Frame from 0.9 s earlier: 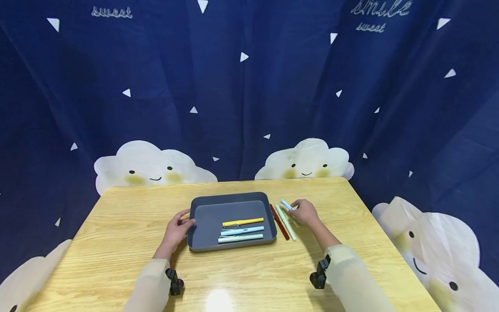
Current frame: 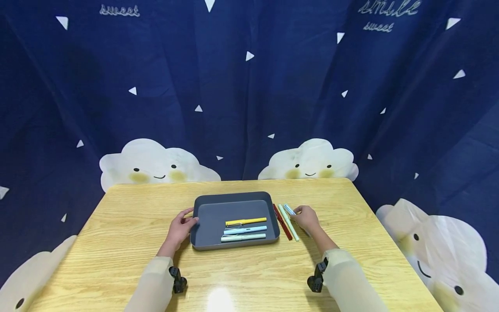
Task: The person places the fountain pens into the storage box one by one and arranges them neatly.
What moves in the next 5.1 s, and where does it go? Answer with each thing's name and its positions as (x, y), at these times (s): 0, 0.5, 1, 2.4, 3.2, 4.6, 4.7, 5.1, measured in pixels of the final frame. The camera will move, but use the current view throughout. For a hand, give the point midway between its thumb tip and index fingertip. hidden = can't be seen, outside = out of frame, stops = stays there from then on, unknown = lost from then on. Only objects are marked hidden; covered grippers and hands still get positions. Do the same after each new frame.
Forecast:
light blue fountain pen: (293, 214) (297, 220) (296, 221) (287, 200) (250, 205) (239, 215) stops
right hand: (294, 215) (294, 215) (297, 214) (288, 202) (251, 206) (240, 215) stops

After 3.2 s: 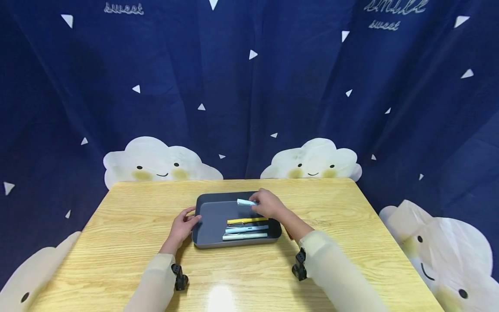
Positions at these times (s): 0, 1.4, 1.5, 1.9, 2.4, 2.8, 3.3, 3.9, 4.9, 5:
light blue fountain pen: (252, 204) (240, 214) (240, 214) (241, 216) (247, 216) stops
pale green fountain pen: (290, 221) (290, 221) (290, 221) (290, 221) (290, 221) (290, 221) (290, 221) (291, 221) (281, 201) (274, 200)
right hand: (253, 205) (242, 214) (242, 214) (243, 214) (248, 204) (258, 196) (277, 197) (289, 214) (285, 203) (278, 201)

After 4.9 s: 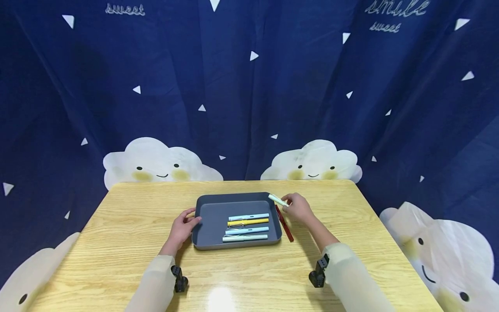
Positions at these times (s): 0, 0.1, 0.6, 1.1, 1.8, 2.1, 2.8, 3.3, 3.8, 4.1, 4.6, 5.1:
pale green fountain pen: (281, 202) (275, 201) (247, 205) (245, 209) (244, 212) (249, 212) stops
dark red fountain pen: (285, 224) (285, 224) (285, 224) (285, 224) (285, 224) (285, 224) (285, 224) (283, 217) (288, 213) (284, 202) (255, 199) (243, 202)
right hand: (285, 204) (279, 203) (252, 205) (248, 209) (247, 208) (255, 200) (280, 210) (284, 219) (289, 216) (285, 204) (258, 200) (246, 202)

